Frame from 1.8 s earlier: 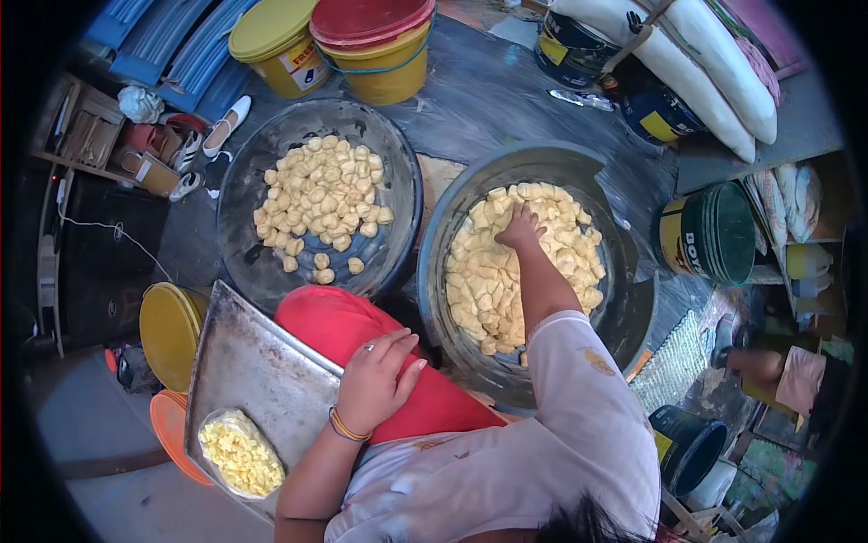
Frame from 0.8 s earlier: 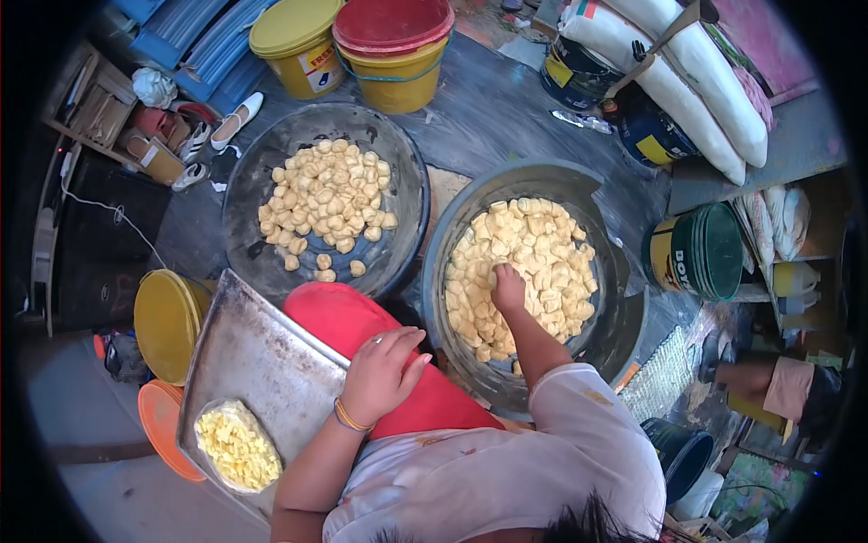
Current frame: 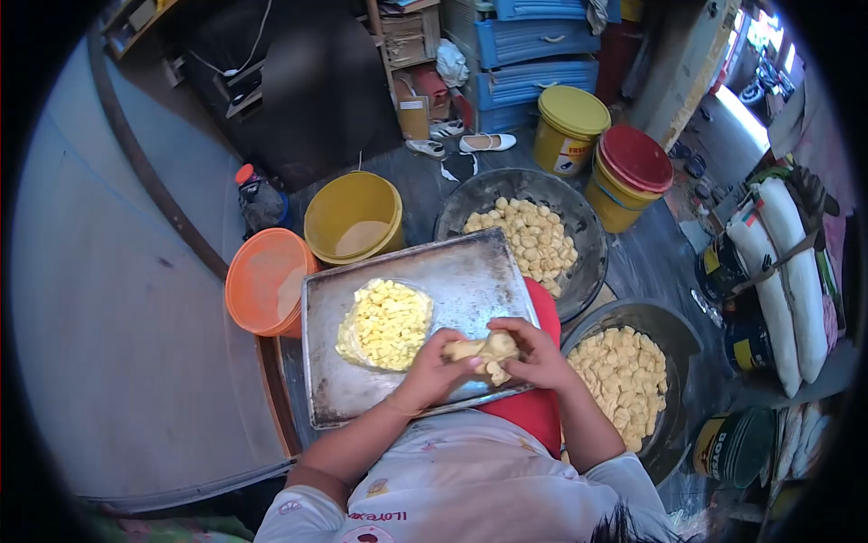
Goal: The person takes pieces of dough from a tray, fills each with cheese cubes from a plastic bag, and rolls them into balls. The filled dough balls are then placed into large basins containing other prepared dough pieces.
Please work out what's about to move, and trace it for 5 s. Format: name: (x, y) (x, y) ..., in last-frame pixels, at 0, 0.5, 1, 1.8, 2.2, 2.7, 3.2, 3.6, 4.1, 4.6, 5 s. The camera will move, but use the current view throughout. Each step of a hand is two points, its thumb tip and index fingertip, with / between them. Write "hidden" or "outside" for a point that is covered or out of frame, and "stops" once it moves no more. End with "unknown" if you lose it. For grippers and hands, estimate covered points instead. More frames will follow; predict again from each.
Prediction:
dough piece: (464, 350) (370, 371) (357, 373) (383, 400) (536, 219) hidden hidden hidden hidden hidden hidden
dough piece: (496, 369) (423, 372) (423, 372) (423, 372) (444, 368) (379, 394) (352, 373) (336, 376) (348, 380) (384, 381) (456, 290)
left hand: (476, 361)/(472, 343) (352, 377)/(371, 361) (350, 377)/(362, 357) (345, 382)/(338, 326) (451, 385)/(448, 361) (397, 402)/(394, 387) (364, 378)/(365, 360) (354, 370)/(359, 354) (328, 359)/(349, 336) (402, 381)/(391, 358) (394, 364)/(401, 354)
right hand: (506, 365)/(495, 329) (399, 331)/(407, 319) (373, 374)/(366, 364) (391, 417)/(388, 394) (493, 282)/(497, 262) (416, 351)/(405, 340) (393, 347)/(386, 334) (370, 379)/(365, 361) (370, 402)/(362, 379) (390, 370)/(386, 355) (450, 312)/(450, 282)

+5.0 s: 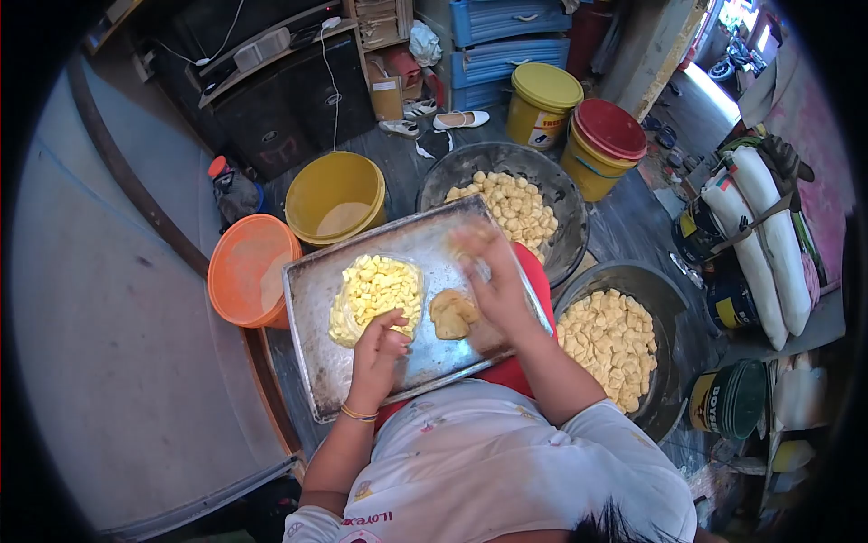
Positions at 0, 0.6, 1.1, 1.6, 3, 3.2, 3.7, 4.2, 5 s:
dough piece: (449, 324) (442, 335) (384, 363) (361, 342) (366, 341) (386, 346) (503, 173) hidden hidden
dough piece: (445, 301) (445, 301) (445, 301) (445, 301) (445, 301) (445, 301) (445, 301) (398, 348) (376, 336)
left hand: (401, 334)/(405, 325) (449, 352)/(432, 321) (385, 370)/(377, 349) (360, 353)/(350, 325) (359, 346)/(347, 315) (380, 359)/(339, 301) (411, 356)/(414, 330) (402, 345)/(403, 328) (373, 340)/(366, 319)
right hand: (456, 273)/(454, 243) (455, 331)/(435, 314) (400, 296)/(389, 278) (379, 294)/(385, 287) (374, 362)/(363, 340) (388, 370)/(389, 351) (477, 255)/(478, 233) (403, 305)/(399, 292) (399, 298)/(398, 283)

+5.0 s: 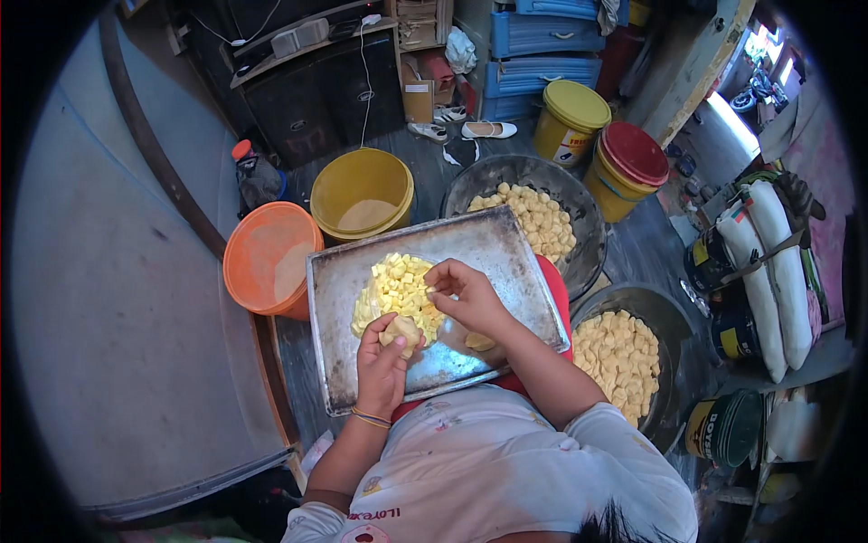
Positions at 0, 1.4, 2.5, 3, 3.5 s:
dough piece: (480, 341) (483, 352) (409, 333) (441, 336) (600, 216)
left hand: (401, 338)/(395, 316) (475, 366)/(477, 349) (402, 345)/(399, 319) (427, 348)/(416, 326) (463, 345)/(465, 336)
right hand: (431, 298)/(431, 284) (468, 286)/(460, 267) (425, 343)/(421, 331) (449, 339)/(436, 323) (557, 257)/(567, 235)

